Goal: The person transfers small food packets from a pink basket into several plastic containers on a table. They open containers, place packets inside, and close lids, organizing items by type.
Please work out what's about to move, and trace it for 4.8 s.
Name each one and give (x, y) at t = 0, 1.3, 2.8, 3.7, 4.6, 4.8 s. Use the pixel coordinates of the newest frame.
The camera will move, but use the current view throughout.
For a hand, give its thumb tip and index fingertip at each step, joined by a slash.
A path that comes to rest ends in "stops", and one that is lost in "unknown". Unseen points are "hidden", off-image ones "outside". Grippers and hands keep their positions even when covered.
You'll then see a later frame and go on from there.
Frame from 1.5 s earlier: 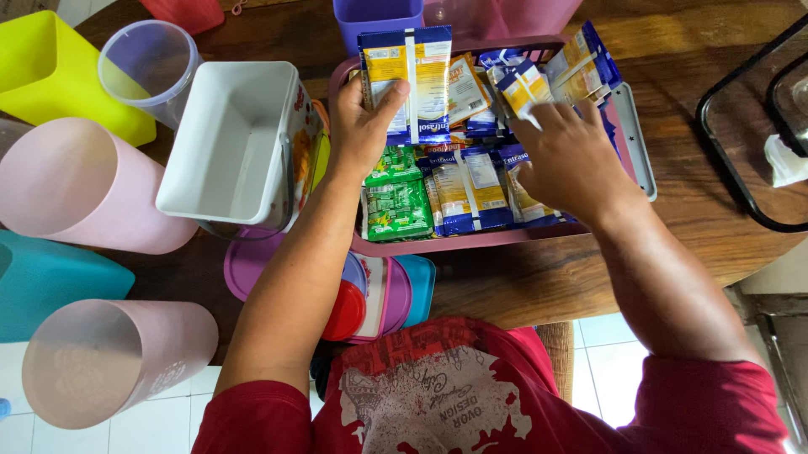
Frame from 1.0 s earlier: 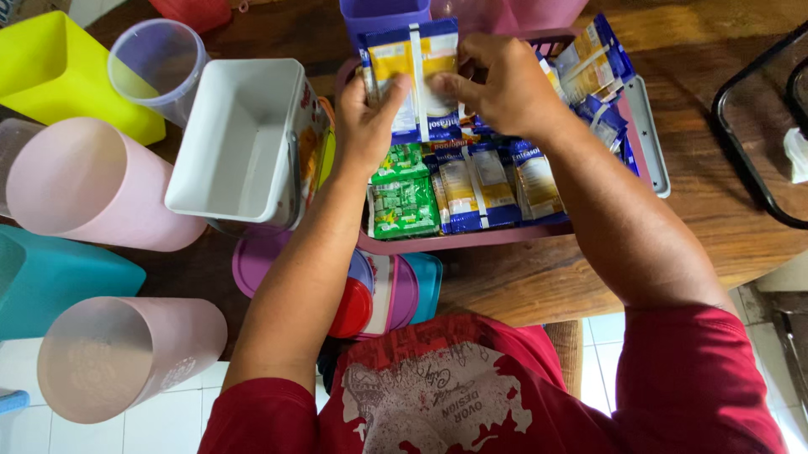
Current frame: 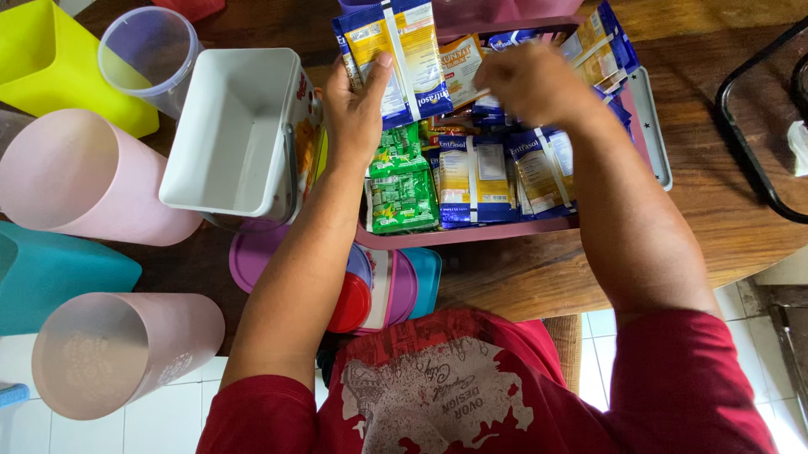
stack of blue and yellow sachets: (395, 62) (396, 67) (558, 22) (530, 89) (545, 76) (545, 76)
white rectangular tub with handle: (240, 134) (240, 134) (240, 134) (240, 134) (240, 76) (219, 44)
left hand: (385, 61)/(387, 54) (387, 62)/(388, 58) (485, 125)/(481, 77) (500, 127)/(492, 75) (281, 53)/(263, 38) (284, 13)/(272, 1)

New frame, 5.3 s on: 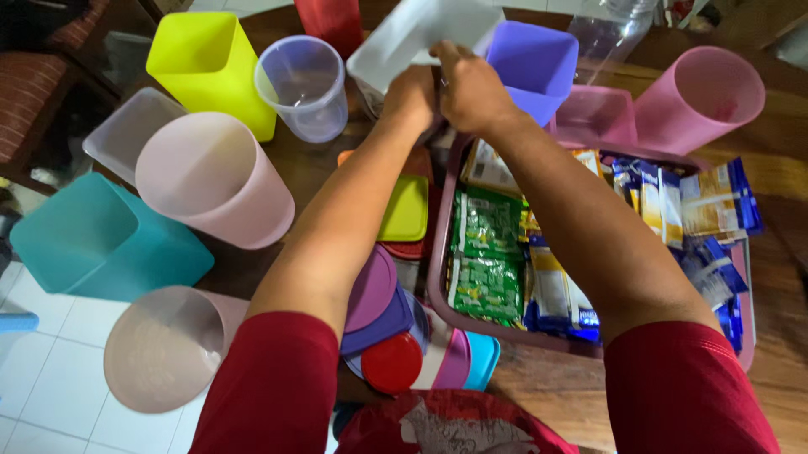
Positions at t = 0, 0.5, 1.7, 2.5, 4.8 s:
white rectangular tub with handle: (423, 44) (418, 46) (445, 43) (428, 82) (428, 82)
tall red square container: (330, 23) outside (343, 12) (356, 24) hidden
red square lid: hidden outside outside outside (385, 236)
left hand: (441, 87)/(440, 84) (354, 23)/outside (369, 13)/outside (349, 16)/outside unknown
right hand: (450, 89)/(438, 51) (423, 78)/(417, 60) (377, 68)/(382, 42) (380, 7)/(380, 11) (371, 268)/(397, 188)

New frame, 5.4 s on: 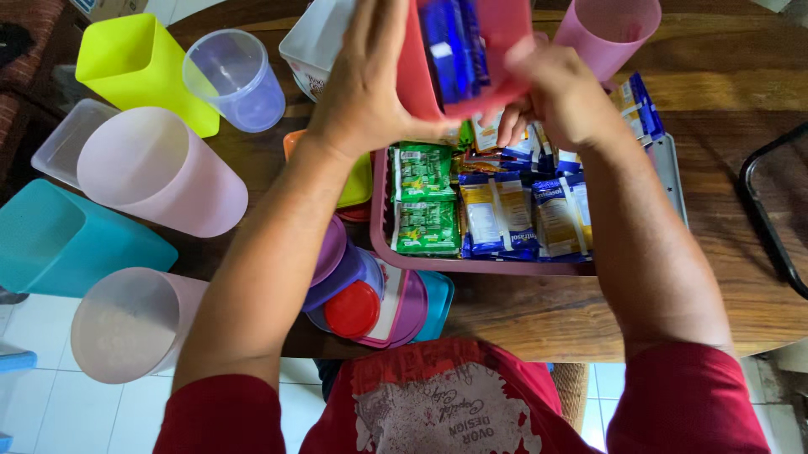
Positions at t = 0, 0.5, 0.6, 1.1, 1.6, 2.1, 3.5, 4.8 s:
tall red square container: (462, 53) (395, 77) (388, 83) (355, 114) (313, 163) (315, 165) (326, 157) (323, 161)
left hand: (442, 122)/outside (329, 105)/(388, 77) (325, 110)/(371, 78) (290, 119)/(330, 103) (338, 227)/(233, 126) (345, 213)/(267, 136) (348, 217)/(263, 130) (344, 223)/(260, 137)
right hand: (524, 51)/(491, 79) (461, 98)/(445, 92) (447, 113)/(431, 109) (419, 106)/(415, 73) (334, 119)/(329, 122) (321, 172)/(316, 157) (570, 151)/(578, 150) (308, 197)/(298, 180)

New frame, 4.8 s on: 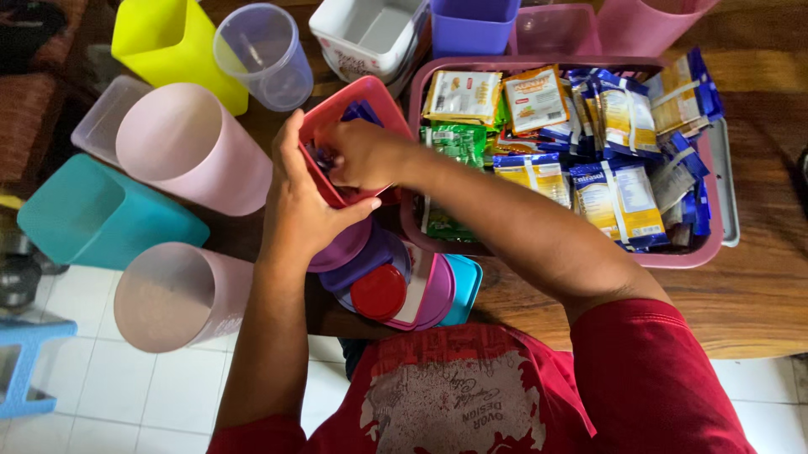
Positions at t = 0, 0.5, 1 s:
small bunch of blue and yellow sachets: hidden (346, 147) (563, 33)
right hand: (338, 177)/(328, 159) (365, 144)/(354, 133) (607, 34)/(605, 21)

